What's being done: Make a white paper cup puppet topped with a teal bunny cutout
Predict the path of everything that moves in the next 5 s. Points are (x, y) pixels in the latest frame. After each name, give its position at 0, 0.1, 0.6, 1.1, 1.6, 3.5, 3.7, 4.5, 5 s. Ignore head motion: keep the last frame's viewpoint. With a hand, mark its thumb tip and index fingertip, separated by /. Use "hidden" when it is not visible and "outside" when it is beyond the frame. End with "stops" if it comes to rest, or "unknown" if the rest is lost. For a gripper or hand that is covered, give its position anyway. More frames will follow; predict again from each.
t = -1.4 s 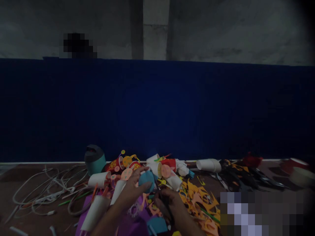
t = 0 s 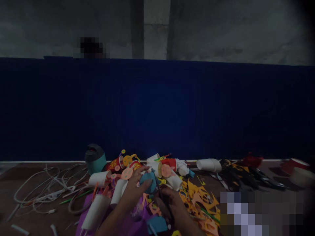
teal paper circle cutout: (148, 182) (148, 182) (147, 184) (146, 188) (144, 191) (153, 187) (145, 218) hidden hidden
black-handled scissors: (159, 191) (159, 190) (160, 192) (159, 192) (157, 196) (165, 207) (165, 212) (166, 218) (167, 218)
left hand: (151, 179)/(153, 182) (151, 179)/(153, 183) (151, 181)/(153, 186) (152, 185)/(151, 190) (150, 191)/(149, 195) (151, 184)/(145, 190) (141, 211)/(137, 222) outside outside
right hand: (155, 199)/(157, 205) (155, 198)/(157, 205) (152, 199)/(157, 206) (153, 204)/(155, 208) (154, 207)/(158, 214) (173, 214)/(169, 204) (175, 221)/(169, 197) (177, 233)/(170, 204) (178, 234)/(171, 215)

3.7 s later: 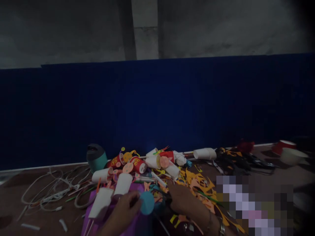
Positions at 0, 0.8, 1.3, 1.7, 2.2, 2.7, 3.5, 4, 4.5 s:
teal paper circle cutout: (146, 203) hidden hidden hidden hidden hidden (145, 221) (142, 219) hidden
white marker with purple end: (158, 179) (158, 179) (158, 179) (158, 179) hidden hidden (152, 175) (160, 194) (153, 206)
left hand: (143, 197)/(139, 206) outside (141, 235)/(148, 235) (144, 235)/(149, 235) (143, 235)/(151, 230) (144, 233)/(150, 232) outside outside/(147, 235) unknown
right hand: (174, 203)/(168, 184) (177, 213)/(170, 190) (178, 213)/(171, 199) (166, 185)/(167, 187) (157, 176)/(154, 172) (156, 179)/(154, 175) (152, 186)/(145, 184) (150, 190)/(151, 197) (143, 206)/(146, 206)

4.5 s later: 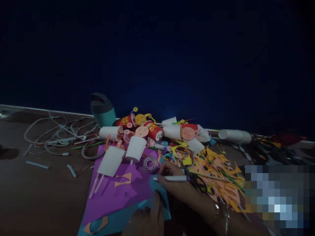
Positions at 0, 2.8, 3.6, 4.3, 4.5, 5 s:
white marker with purple end: (172, 178) (173, 179) (175, 178) (174, 178) (173, 178) (177, 173)
right hand: (159, 175)/(163, 176) (159, 177)/(166, 180) (163, 174)/(169, 178) (163, 177)/(169, 179) (161, 177)/(168, 180) (163, 167)/(169, 173)

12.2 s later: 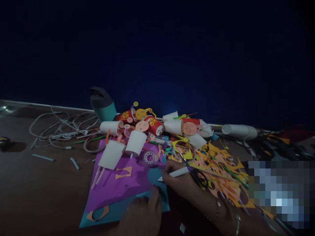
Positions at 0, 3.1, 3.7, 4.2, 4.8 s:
right hand: (163, 173)/(168, 177) (164, 172)/(169, 175) (165, 175)/(170, 178) (162, 168)/(168, 174) (162, 168)/(167, 170)

